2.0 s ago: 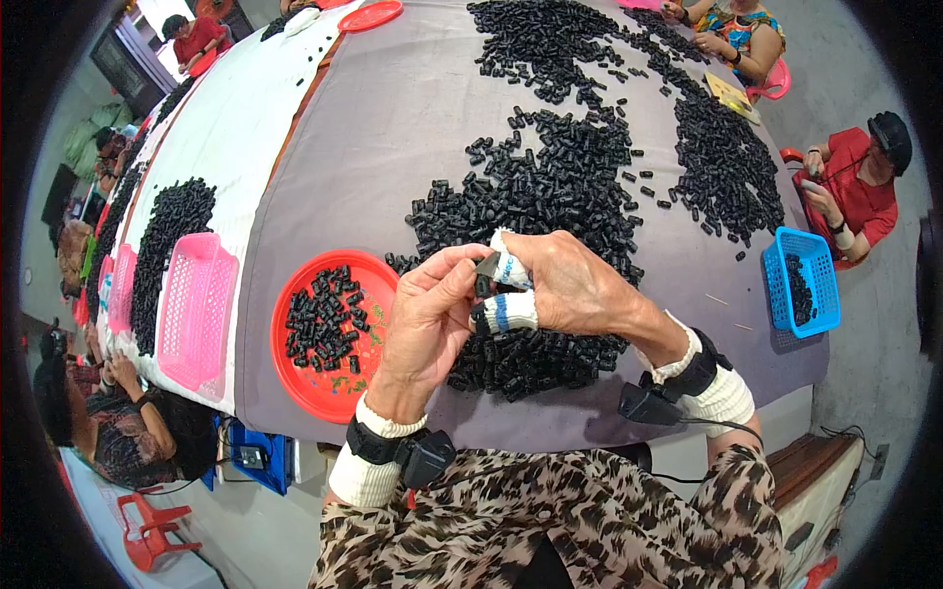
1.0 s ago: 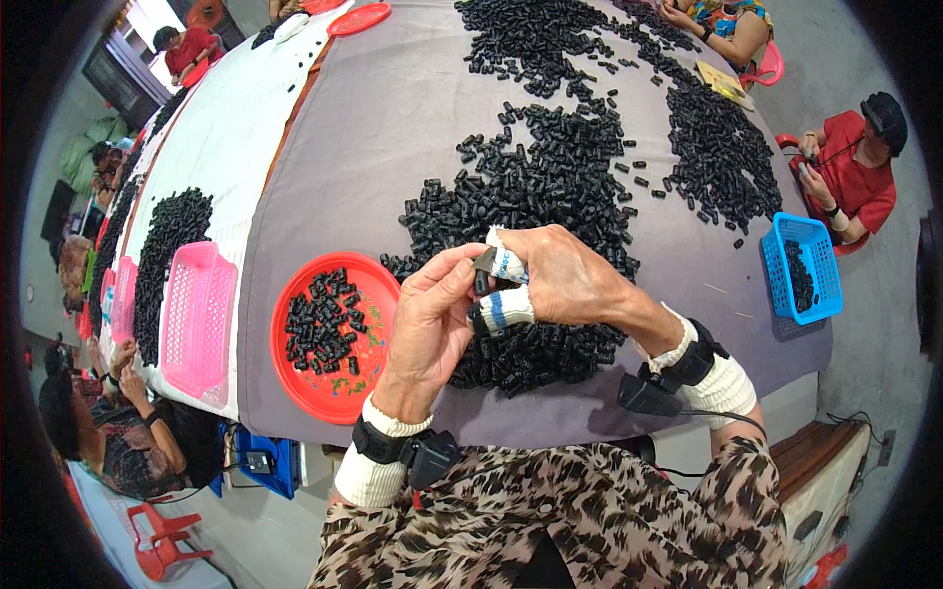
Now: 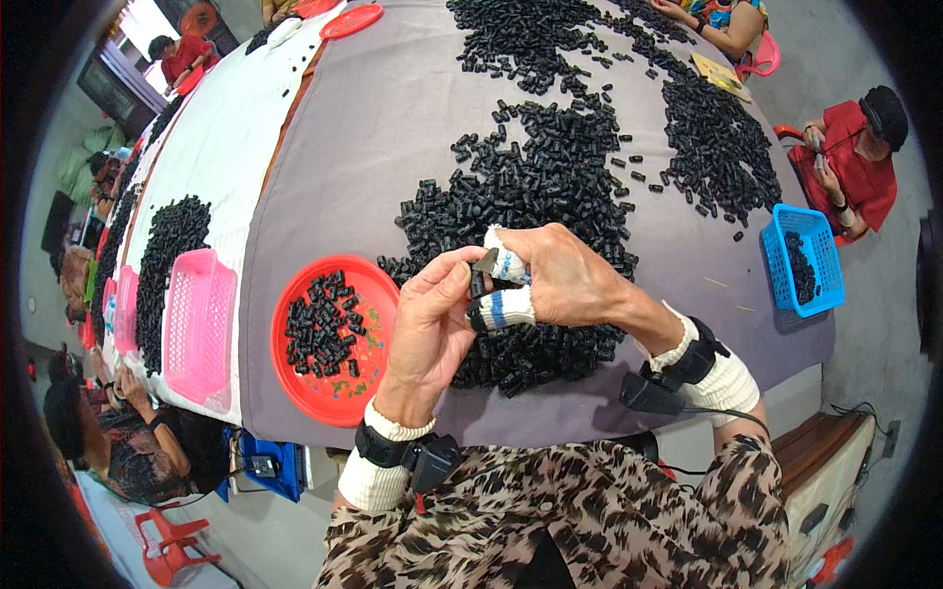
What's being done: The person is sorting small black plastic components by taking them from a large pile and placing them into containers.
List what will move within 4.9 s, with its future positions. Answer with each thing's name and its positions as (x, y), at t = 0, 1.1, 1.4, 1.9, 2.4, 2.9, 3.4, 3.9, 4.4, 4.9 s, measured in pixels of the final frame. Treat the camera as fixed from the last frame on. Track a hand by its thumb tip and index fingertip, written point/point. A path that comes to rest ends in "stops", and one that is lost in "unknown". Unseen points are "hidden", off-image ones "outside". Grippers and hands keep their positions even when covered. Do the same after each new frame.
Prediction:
small metal blade: (485, 261) (492, 255) (493, 255) (484, 262) (484, 264) (485, 268) (485, 277) (488, 284) (493, 273) (488, 280)

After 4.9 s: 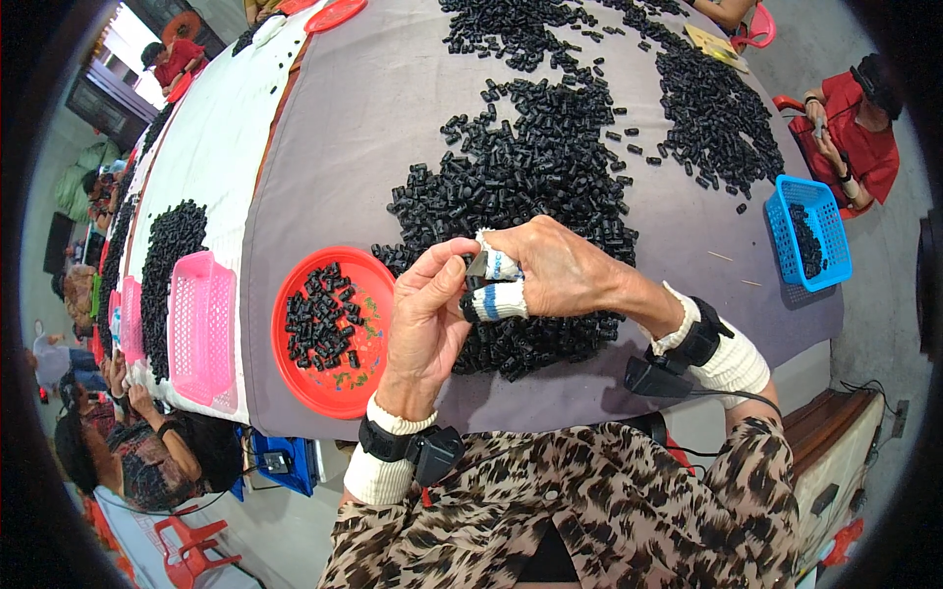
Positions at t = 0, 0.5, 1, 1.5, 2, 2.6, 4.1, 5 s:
small metal blade: (477, 264) (480, 263) (486, 266) (483, 262) (488, 246) (485, 246) (530, 177) (526, 215)
left hand: (452, 260)/(469, 242) (459, 260)/(474, 243) (459, 258)/(474, 242) (458, 258)/(472, 239) (458, 259)/(465, 235) (448, 267)/(461, 235) (456, 269)/(444, 245) (499, 259)/(501, 242)
right hand: (481, 301)/(500, 269) (480, 301)/(504, 272) (489, 300)/(498, 271) (481, 301)/(500, 274) (484, 290)/(497, 257) (478, 295)/(493, 258) (532, 200)/(550, 201) (525, 245)/(530, 233)

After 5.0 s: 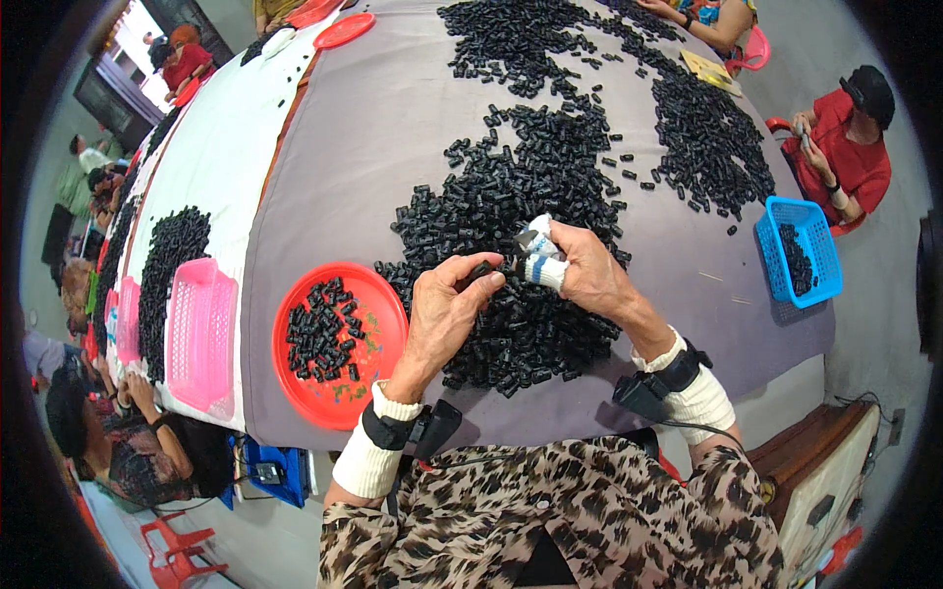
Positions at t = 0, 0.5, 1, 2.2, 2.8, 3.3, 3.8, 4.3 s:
small metal blade: (525, 237) (487, 247) (484, 234) (466, 257) (474, 255) (473, 261) (478, 272) (482, 265)
small black plastic component: (477, 274) (466, 276) (456, 258) (457, 277) (467, 277) (472, 280) stops
left hand: (498, 278)/(500, 262) (470, 278)/(467, 277) (448, 260)/(458, 240) (444, 279)/(453, 251) (445, 268)/(460, 244) (453, 266)/(466, 247) (461, 269)/(475, 251) (460, 271)/(474, 252)
right hand: (523, 265)/(528, 254) (487, 272)/(482, 251) (482, 265)/(479, 250) (469, 306)/(483, 275) (474, 305)/(487, 271) (479, 307)/(486, 273) (479, 307)/(498, 284) (484, 313)/(501, 278)

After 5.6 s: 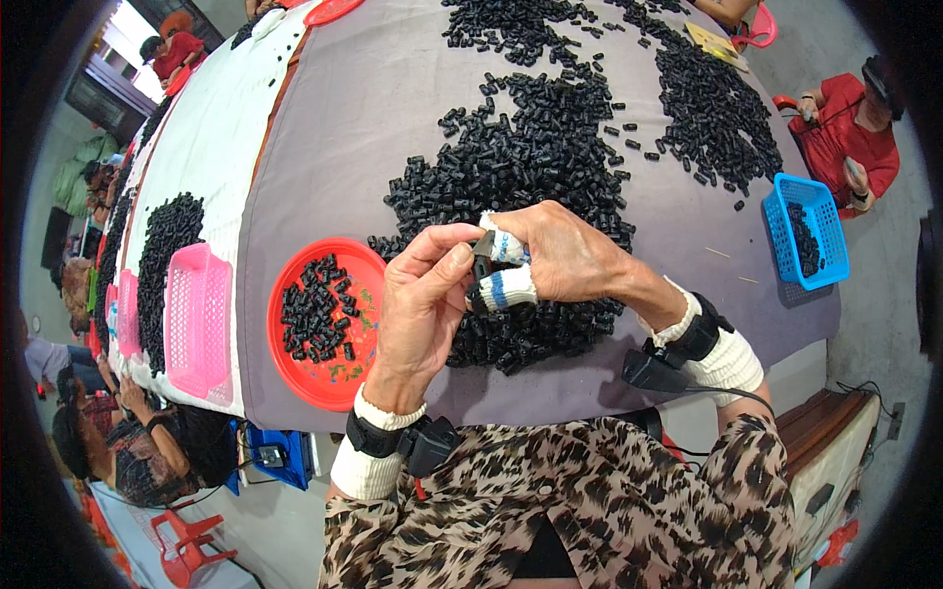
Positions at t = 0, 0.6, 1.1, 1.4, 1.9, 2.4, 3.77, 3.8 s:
small metal blade: (483, 243) (485, 244) (490, 250) (489, 239) (487, 235) (484, 223) (474, 252) (477, 243)
small black plastic component: (480, 264) (482, 266) (477, 263) (475, 253) (472, 250) (460, 252) (450, 269) (435, 262)
left hand: (460, 249)/(476, 231) (461, 251)/(474, 234) (461, 252)/(474, 236) (468, 258)/(475, 233) (468, 252)/(475, 226) (445, 250)/(459, 219) (429, 261)/(440, 231) (420, 259)/(430, 229)
right hand: (483, 288)/(504, 258) (489, 288)/(508, 252) (486, 296)/(500, 262) (477, 289)/(499, 249) (485, 280)/(499, 246) (477, 272)/(494, 237) (480, 287)/(497, 256) (483, 283)/(498, 253)

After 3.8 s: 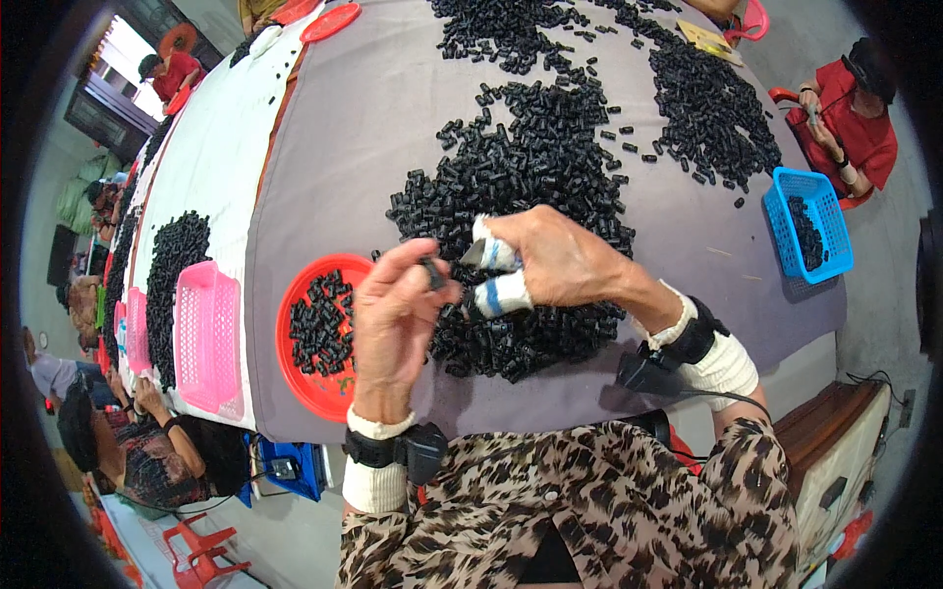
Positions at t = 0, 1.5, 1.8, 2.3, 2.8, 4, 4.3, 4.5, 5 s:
small metal blade: (473, 253) (461, 208) (464, 203) (474, 216) (478, 227) (480, 231) (480, 234) stops
small black plastic component: hidden (442, 237) (435, 227) (444, 235) (460, 253) (460, 261) stops
left hand: (417, 272)/(427, 242) (422, 236)/(430, 222) (413, 235)/(424, 207) (415, 223)/(435, 210) (430, 234)/(454, 218) (437, 250)/(459, 225) (451, 258)/(461, 225) (449, 257)/(459, 228) (436, 259)/(453, 229)
right hand: (480, 293)/(495, 262) (462, 242)/(452, 209) (459, 239)/(454, 210) (461, 261)/(472, 239) (470, 277)/(477, 247) (475, 282)/(483, 257) (475, 282)/(488, 256) (472, 280)/(490, 257) (474, 288)/(488, 260)

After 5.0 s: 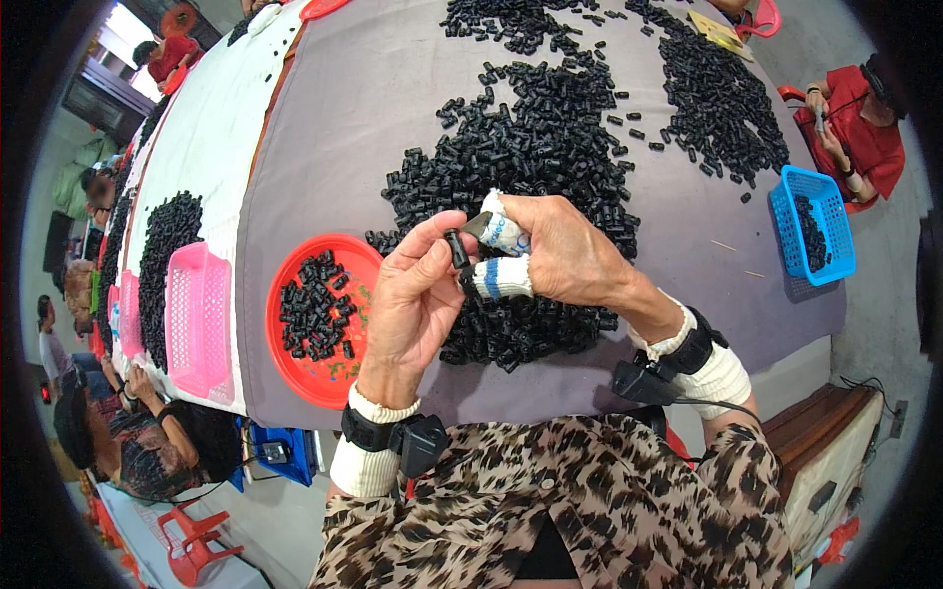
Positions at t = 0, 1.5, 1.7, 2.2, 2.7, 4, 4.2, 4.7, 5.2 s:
small metal blade: (477, 224) (475, 238) (472, 242) (476, 256) (478, 253) (553, 184) (574, 190) (490, 202) (436, 235)
small black plastic component: (457, 249) (470, 263) (470, 266) (470, 271) (472, 271) hidden hidden hidden hidden
small black plastic component: hidden hidden hidden hidden hidden hidden hidden (413, 229) (416, 256)
left hand: (434, 244)/(452, 213) (452, 249)/(465, 221) (449, 255)/(460, 229) (452, 255)/(463, 227) (453, 251)/(464, 225) (503, 261)/(496, 236) (525, 265)/(531, 243) (399, 220)/(424, 204) (383, 248)/(410, 228)
right hand: (474, 277)/(489, 247) (475, 290)/(498, 256) (475, 295)/(498, 261) (475, 297)/(499, 266) (476, 294)/(497, 265) (565, 208)/(566, 214) (580, 214)/(580, 215) (491, 242)/(504, 216) (434, 294)/(452, 252)

